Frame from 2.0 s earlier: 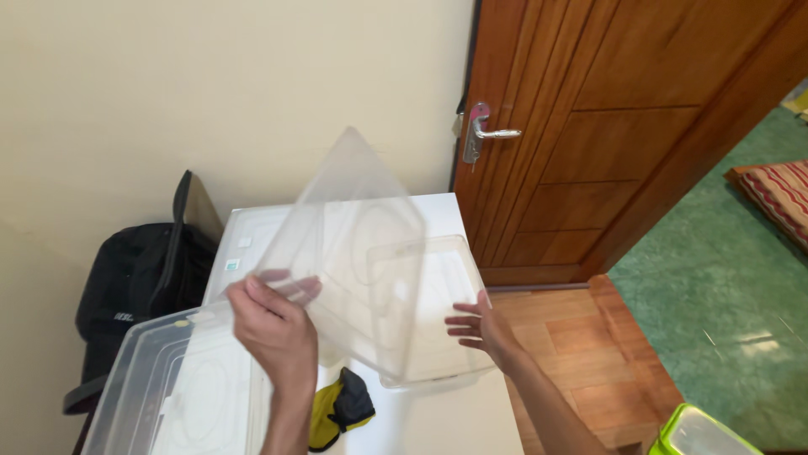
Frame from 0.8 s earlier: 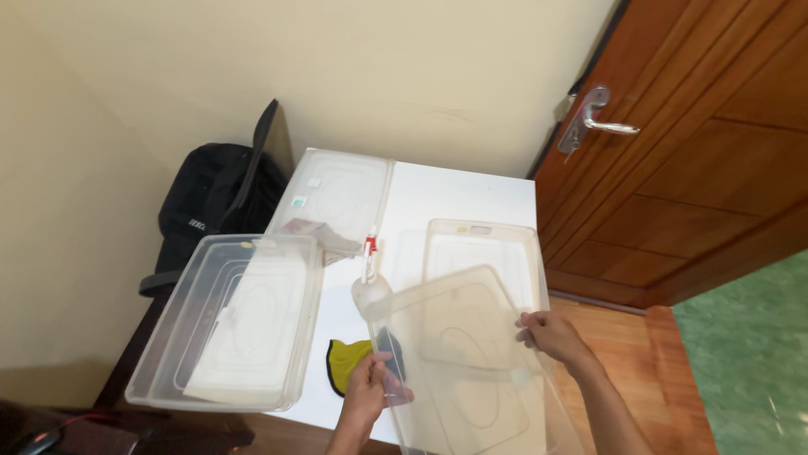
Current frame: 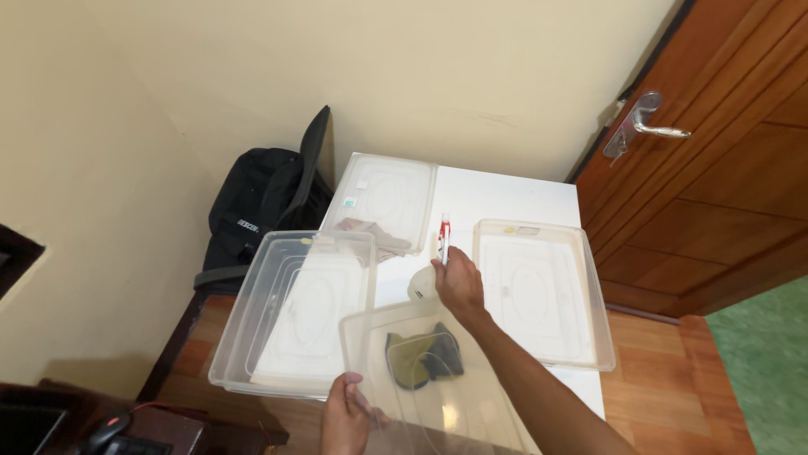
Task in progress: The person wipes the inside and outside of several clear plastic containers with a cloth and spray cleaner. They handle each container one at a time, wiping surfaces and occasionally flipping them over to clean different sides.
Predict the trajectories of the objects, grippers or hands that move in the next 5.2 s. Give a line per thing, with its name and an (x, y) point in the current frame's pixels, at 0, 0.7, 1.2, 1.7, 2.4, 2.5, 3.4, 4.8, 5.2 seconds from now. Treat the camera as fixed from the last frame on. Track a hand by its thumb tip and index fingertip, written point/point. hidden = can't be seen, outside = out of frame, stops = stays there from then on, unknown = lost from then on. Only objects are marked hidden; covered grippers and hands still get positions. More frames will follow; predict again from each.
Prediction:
clear plastic lid with green label: (427, 385) (441, 335) (459, 342) (489, 364) (502, 340) stops
small clear plastic container: (540, 292) (540, 292) (546, 250) (523, 203) stops
spray bottle with red and white trigger: (431, 274) (454, 203) (454, 203) (454, 203) (454, 203) (454, 203) (454, 224) outside outside
yellow and dark grey cloth: (423, 355) (423, 355) (423, 355) (423, 355) (414, 335) (407, 338) (393, 309) (464, 388) (475, 395)
left hand: (353, 384)/(362, 381) (369, 328)/(378, 328) (384, 338)/(393, 336) (428, 350)/(424, 338) (407, 328)/(408, 331) (404, 339)/(403, 336) (405, 343)/(409, 304) (465, 390)/(454, 380) (480, 398)/(464, 389)
right hand: (435, 263)/(444, 261) (539, 270)/(575, 252) (610, 289)/(611, 291) (538, 290)/(536, 295) (432, 342)/(425, 322) (423, 332)/(423, 327) (463, 190)/(461, 182) (564, 427)/(561, 451) outside

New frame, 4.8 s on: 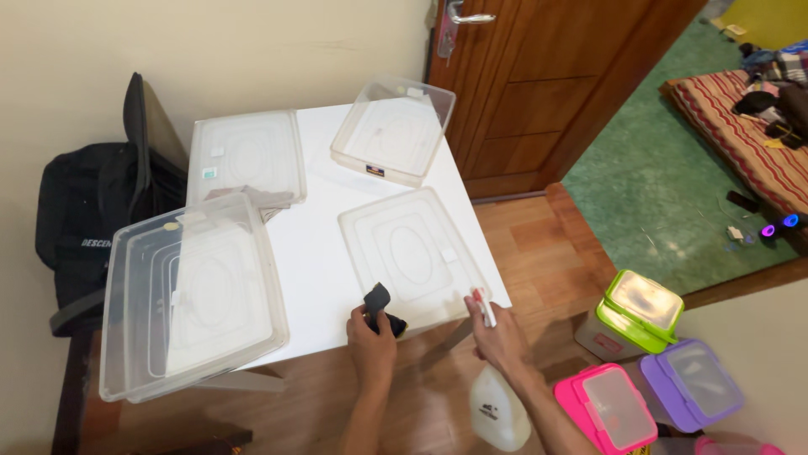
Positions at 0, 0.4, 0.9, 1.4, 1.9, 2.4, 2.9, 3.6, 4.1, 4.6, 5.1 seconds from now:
spray bottle with red and white trigger: (496, 392) (533, 419) (533, 386) (458, 348) (417, 309) (282, 223) (269, 227) stops
yellow and dark grey cloth: (383, 311) (406, 316) (395, 319) (330, 289) (277, 249) (252, 258) (303, 256) (408, 194) (362, 197) (329, 195) (313, 199)
left hand: (381, 310)/(370, 308) (397, 312)/(382, 311) (384, 316)/(375, 320) (335, 289)/(329, 292) (298, 259)/(292, 264) (288, 277)/(277, 274) (323, 274)/(319, 271) (360, 286)/(349, 249) (363, 296)/(350, 261) (360, 276)/(351, 258) (362, 279)/(359, 271)
right hand: (466, 300)/(471, 321) (477, 346)/(483, 356) (498, 302)/(500, 315) (412, 275)/(418, 281) (380, 232)/(392, 240) (256, 179)/(266, 180) (308, 219)/(333, 216) (423, 200)/(423, 202) (364, 238)/(357, 219) (338, 234)/(329, 214) (339, 228)/(326, 219)

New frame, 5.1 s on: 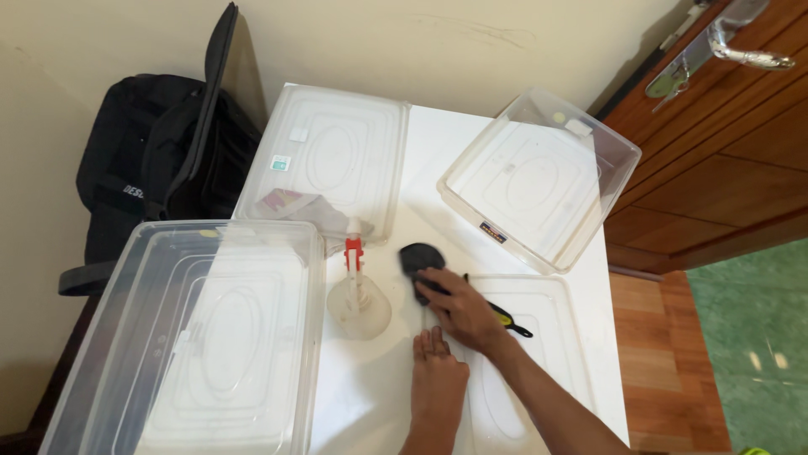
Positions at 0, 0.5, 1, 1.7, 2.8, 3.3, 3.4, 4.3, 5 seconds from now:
clear plastic lid with green label: (508, 373) (508, 373) (508, 373) (500, 363) (500, 352) (500, 360) (509, 370) (503, 365) (505, 360)
yellow and dark grey cloth: (436, 281) (437, 284) (524, 282) (565, 311) (588, 334) (543, 317) (515, 321) (467, 422) (513, 421)
left hand: (445, 373)/(442, 356) (452, 374)/(455, 360) (438, 369)/(443, 361) (440, 365)/(444, 360) (428, 376)/(433, 367) (429, 384)/(433, 369) (435, 346)/(437, 341) (425, 343)/(431, 340) (444, 354)/(449, 345)
right hand: (441, 302)/(428, 283) (436, 322)/(420, 294) (496, 293)/(510, 263) (527, 327)/(563, 308) (543, 345)/(578, 323) (504, 336)/(521, 303) (483, 348)/(491, 311) outside/(457, 431) outside/(513, 430)

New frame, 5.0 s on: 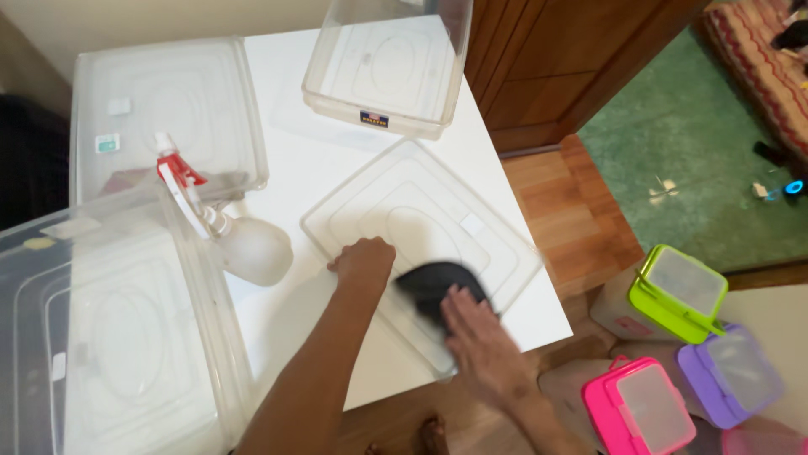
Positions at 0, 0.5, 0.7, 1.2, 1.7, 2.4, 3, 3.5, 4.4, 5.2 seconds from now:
yellow and dark grey cloth: (442, 296) (458, 333) (458, 336) (442, 357) (435, 358) (428, 353) (432, 348) (444, 339) (502, 304) (404, 269)
left hand: (365, 269)/(370, 261) (372, 289)/(371, 263) (375, 285)/(372, 260) (380, 300)/(375, 265) (376, 295)/(373, 265) (375, 296)/(375, 268) (374, 299)/(374, 263) (376, 295)/(378, 269) (381, 294)/(383, 272) (383, 293)/(382, 277)
right hand: (447, 343)/(444, 302) (494, 375)/(472, 352) (466, 379)/(456, 364) (464, 397)/(448, 380) (438, 401)/(435, 392) (447, 386)/(441, 379) (466, 377)/(453, 370) (473, 371)/(461, 365) (490, 274)/(528, 253) (394, 298)/(391, 259)

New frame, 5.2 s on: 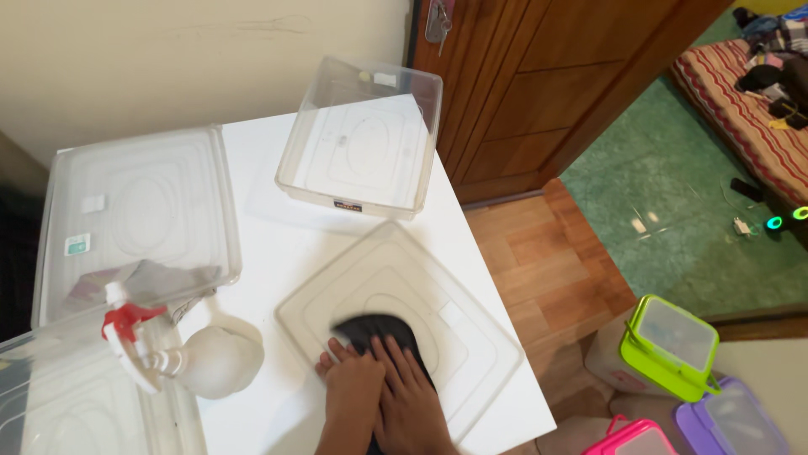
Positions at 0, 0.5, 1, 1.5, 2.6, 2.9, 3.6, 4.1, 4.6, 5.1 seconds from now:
clear plastic lid with green label: (399, 339) (392, 324) (396, 332) (397, 329) (391, 330) (397, 325) (404, 328) (401, 334) (424, 360) (383, 451)
yellow and dark grey cloth: (383, 360) (420, 295) (326, 308) (351, 303) (450, 374) (476, 333) (452, 397) (510, 344) (538, 399) outside
left hand: (364, 380)/(364, 359) (361, 377)/(353, 353) (368, 390)/(360, 377) (366, 413)/(295, 375) (349, 376)/(332, 330) (364, 410)/(335, 330) (369, 412)/(336, 339) (369, 418)/(331, 395) (390, 382)/(350, 373) outside/(320, 385)
right hand: (372, 394)/(369, 350) (401, 279)/(407, 244) (302, 317)/(277, 292) (327, 313)/(312, 284) (447, 388)/(445, 350) (462, 313)/(474, 280) (472, 387)/(443, 372) (487, 307)/(496, 296) (511, 374)/(511, 373) outside

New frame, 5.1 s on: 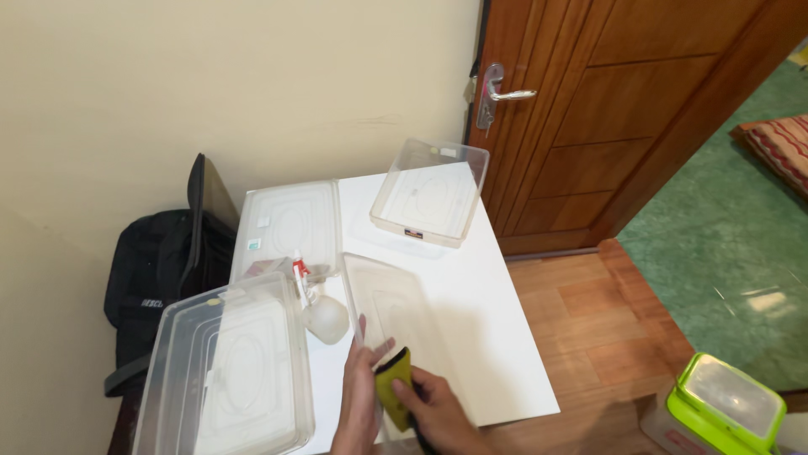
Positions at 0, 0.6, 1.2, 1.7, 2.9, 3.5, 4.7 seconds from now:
clear plastic lid with green label: (391, 348) (443, 342) (433, 327) (440, 330) (302, 234) (340, 239) (419, 281)
yellow and dark grey cloth: (398, 389) (465, 339) (446, 356) (469, 310) (434, 285) (412, 308) (506, 295)
left hand: (371, 346)/(363, 312) (382, 343)/(384, 316) (375, 339)/(378, 310) (379, 335)/(386, 304) (301, 280)/(278, 260) (328, 278)/(308, 255) (345, 272)/(352, 261)
right hand: (391, 384)/(381, 374) (421, 308)/(418, 276) (401, 356)/(392, 324) (435, 277)/(434, 244) (425, 304)/(433, 280) (426, 322)/(417, 304) (499, 248)/(475, 269)

